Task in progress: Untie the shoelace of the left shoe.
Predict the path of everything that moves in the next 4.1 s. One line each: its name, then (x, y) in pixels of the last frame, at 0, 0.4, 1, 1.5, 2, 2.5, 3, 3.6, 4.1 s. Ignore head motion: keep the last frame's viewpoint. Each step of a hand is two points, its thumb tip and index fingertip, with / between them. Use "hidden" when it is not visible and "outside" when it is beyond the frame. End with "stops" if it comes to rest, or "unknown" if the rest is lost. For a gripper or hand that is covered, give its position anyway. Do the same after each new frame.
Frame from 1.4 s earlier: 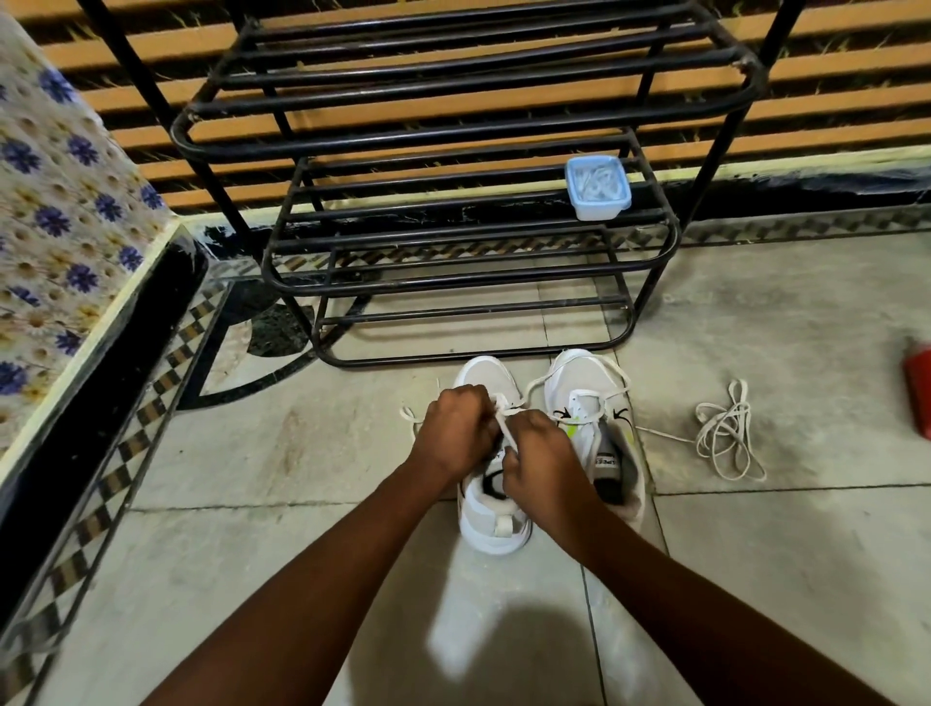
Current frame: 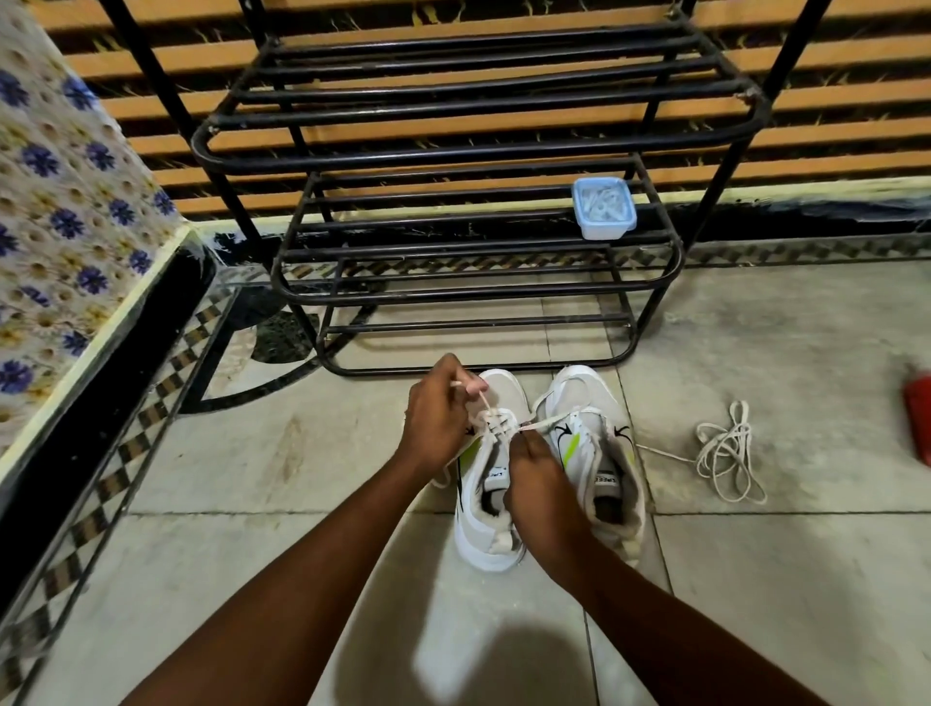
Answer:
white shoelace: (492, 418) (493, 423) (485, 425) (461, 405) (466, 408) (492, 418) (501, 427) (489, 432) (503, 433)
left hand: (465, 384)/(471, 391) (480, 414)/(475, 407) (480, 371)/(480, 370) (414, 354)/(425, 357) (428, 396)/(451, 393) (492, 495)/(488, 416) (501, 504)/(484, 424) (510, 506)/(488, 426) (510, 511)/(489, 435)
right hand: (525, 497)/(517, 460) (522, 504)/(519, 455) (513, 494)/(525, 432) (533, 490)/(527, 463) (534, 470)/(522, 461) (506, 462)/(495, 440) (521, 416)/(510, 422) (504, 434)/(502, 420) (502, 422)/(528, 432)

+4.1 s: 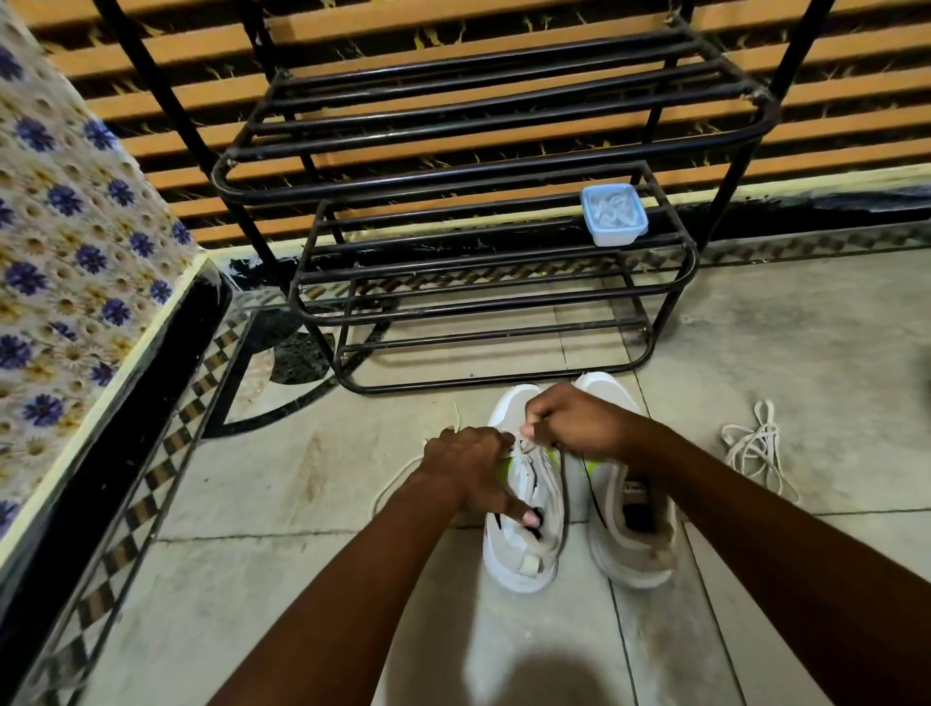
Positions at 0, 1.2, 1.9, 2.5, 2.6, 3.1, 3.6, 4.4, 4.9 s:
white shoelace: (527, 444) (536, 438) (536, 434) (529, 440) (536, 433) (531, 439) (568, 419) (549, 435) (529, 435)
left hand: (538, 524)/(511, 446) (548, 521)/(511, 443) (546, 520)/(513, 438) (546, 520)/(512, 451) (549, 519)/(515, 449) (547, 520)/(514, 451) (545, 516)/(514, 446) (519, 444)/(527, 435) (498, 425)/(493, 410)
right hand: (524, 433)/(551, 442) (539, 410)/(546, 412) (557, 413)/(545, 414) (560, 427)/(551, 430) (542, 398)/(545, 403) (570, 437)/(566, 434) (547, 389)/(583, 387) (550, 509)/(552, 491) (555, 540)/(555, 499)

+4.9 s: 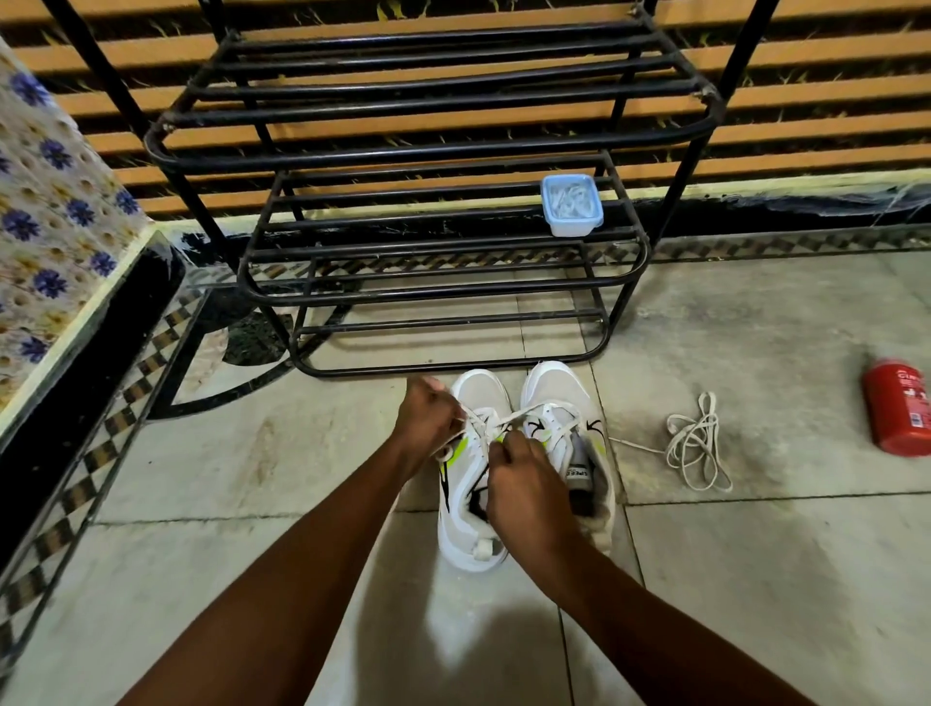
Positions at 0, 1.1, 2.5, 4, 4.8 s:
white shoelace: (482, 422) (495, 424) (503, 425) (455, 422) (477, 421)
left hand: (451, 411)/(448, 396) (475, 430)/(473, 429) (463, 405)/(472, 380) (445, 353)/(449, 354) (447, 400)/(458, 390)
right hand: (500, 524)/(503, 484) (492, 486)/(492, 460) (496, 475)/(492, 464) (494, 469)/(490, 468) (492, 475)/(488, 481)

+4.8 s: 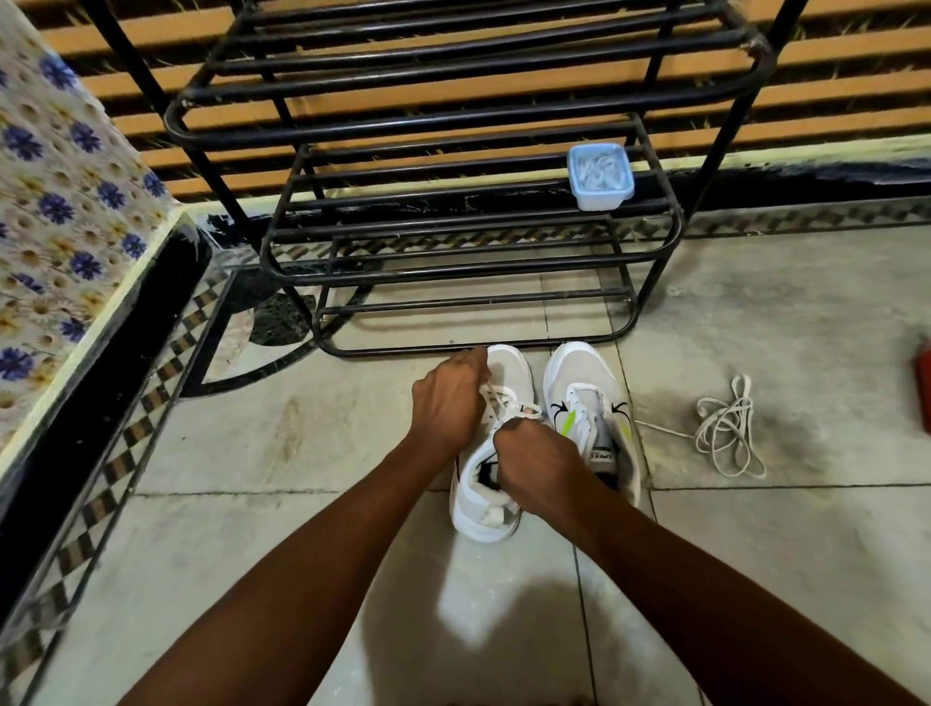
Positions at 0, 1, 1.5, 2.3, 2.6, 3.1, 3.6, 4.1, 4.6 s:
white shoelace: (499, 402) (501, 402) (482, 403) (483, 413) (489, 407) (490, 414) (494, 404) (501, 390) (503, 404)
left hand: (468, 381)/(480, 370) (477, 409)/(482, 399) (472, 408)/(474, 376) (481, 434)/(479, 386) (480, 434)/(480, 386) (478, 432)/(480, 387) (477, 432)/(486, 398) stops
right hand: (513, 456)/(510, 462) (517, 458)/(520, 428) (502, 433)/(498, 399) (495, 427)/(496, 419) (508, 418)/(500, 414) (494, 402)/(494, 409) (504, 390)/(493, 400) (501, 351)/(502, 375) (523, 408)/(528, 401)

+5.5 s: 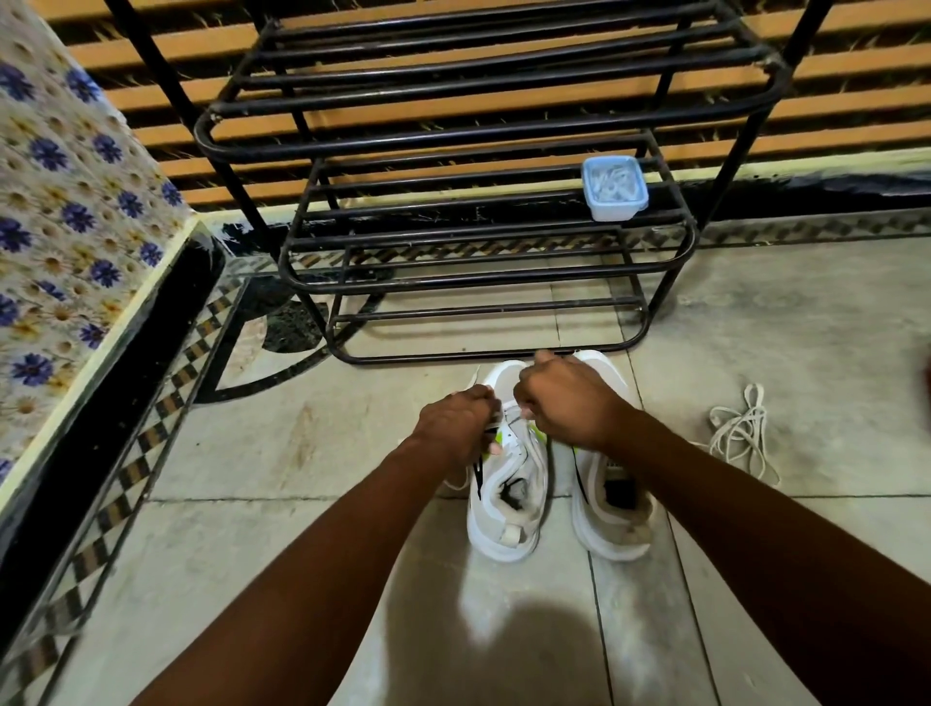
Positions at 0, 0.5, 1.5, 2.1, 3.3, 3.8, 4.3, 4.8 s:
white shoelace: (512, 409) (525, 408) (520, 413) (535, 407) (519, 415) (504, 407) (519, 407) (459, 381)
left hand: (498, 440)/(497, 401) (500, 438)/(499, 394) (496, 440)/(497, 398) (498, 436)/(496, 390) (476, 395)/(486, 391) (461, 297)/(466, 305) (474, 418)/(477, 411) (426, 279)/(448, 282)
right hand: (531, 402)/(537, 410) (552, 380)/(546, 385) (549, 419)/(552, 421) (550, 419)/(579, 420) (501, 453)/(502, 449) (499, 451)/(494, 435) (500, 452)/(500, 446) (502, 453)/(495, 437)

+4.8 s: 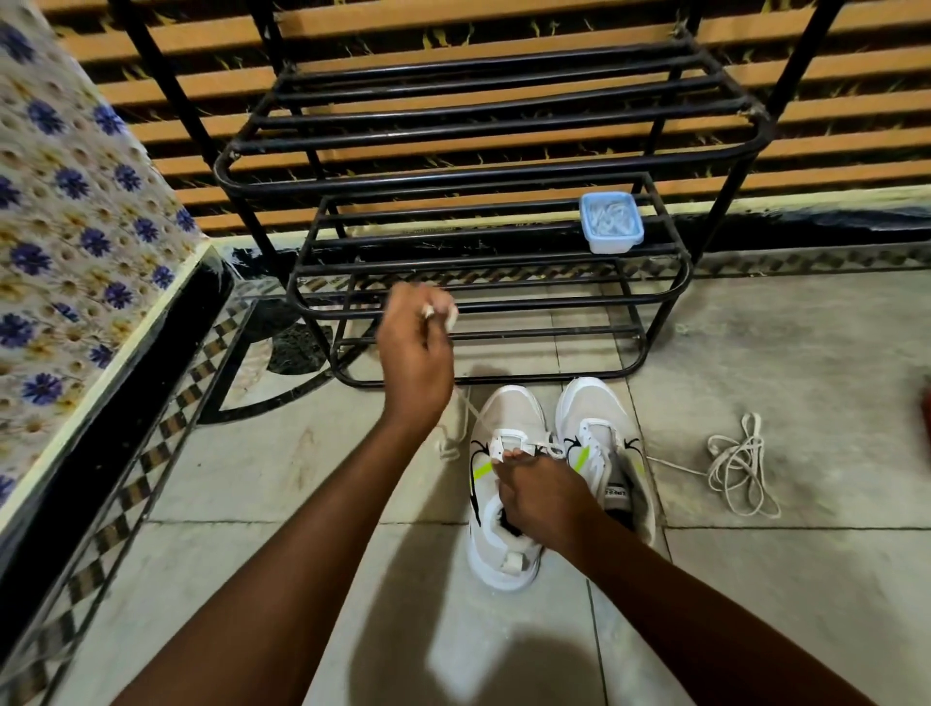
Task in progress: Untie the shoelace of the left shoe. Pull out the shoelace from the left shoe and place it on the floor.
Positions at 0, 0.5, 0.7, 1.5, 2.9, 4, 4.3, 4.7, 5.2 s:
white shoelace: (460, 408) (508, 443) (506, 438) (497, 440) (493, 430) (453, 460) (433, 444) (421, 465) (524, 401)
white sneaker with green stripe: (505, 488) (503, 488) (504, 487) (504, 487) (506, 486) (508, 487) (509, 487) (508, 487) (513, 509)
left hand: (429, 309)/(450, 312) (478, 443)/(477, 444) (495, 421)/(491, 422) (483, 427)/(483, 413) (502, 434)/(500, 434) (434, 401)/(438, 412) (458, 480)/(462, 460) (431, 499)/(445, 482) (522, 399)/(528, 381)
right hand: (500, 479)/(494, 462) (502, 482)/(500, 476) (498, 480)/(494, 465) (501, 478)/(496, 468) (521, 501)/(512, 471) (538, 494)/(522, 469) (533, 486)/(523, 468) (523, 469)/(523, 458) (521, 446)/(511, 404)

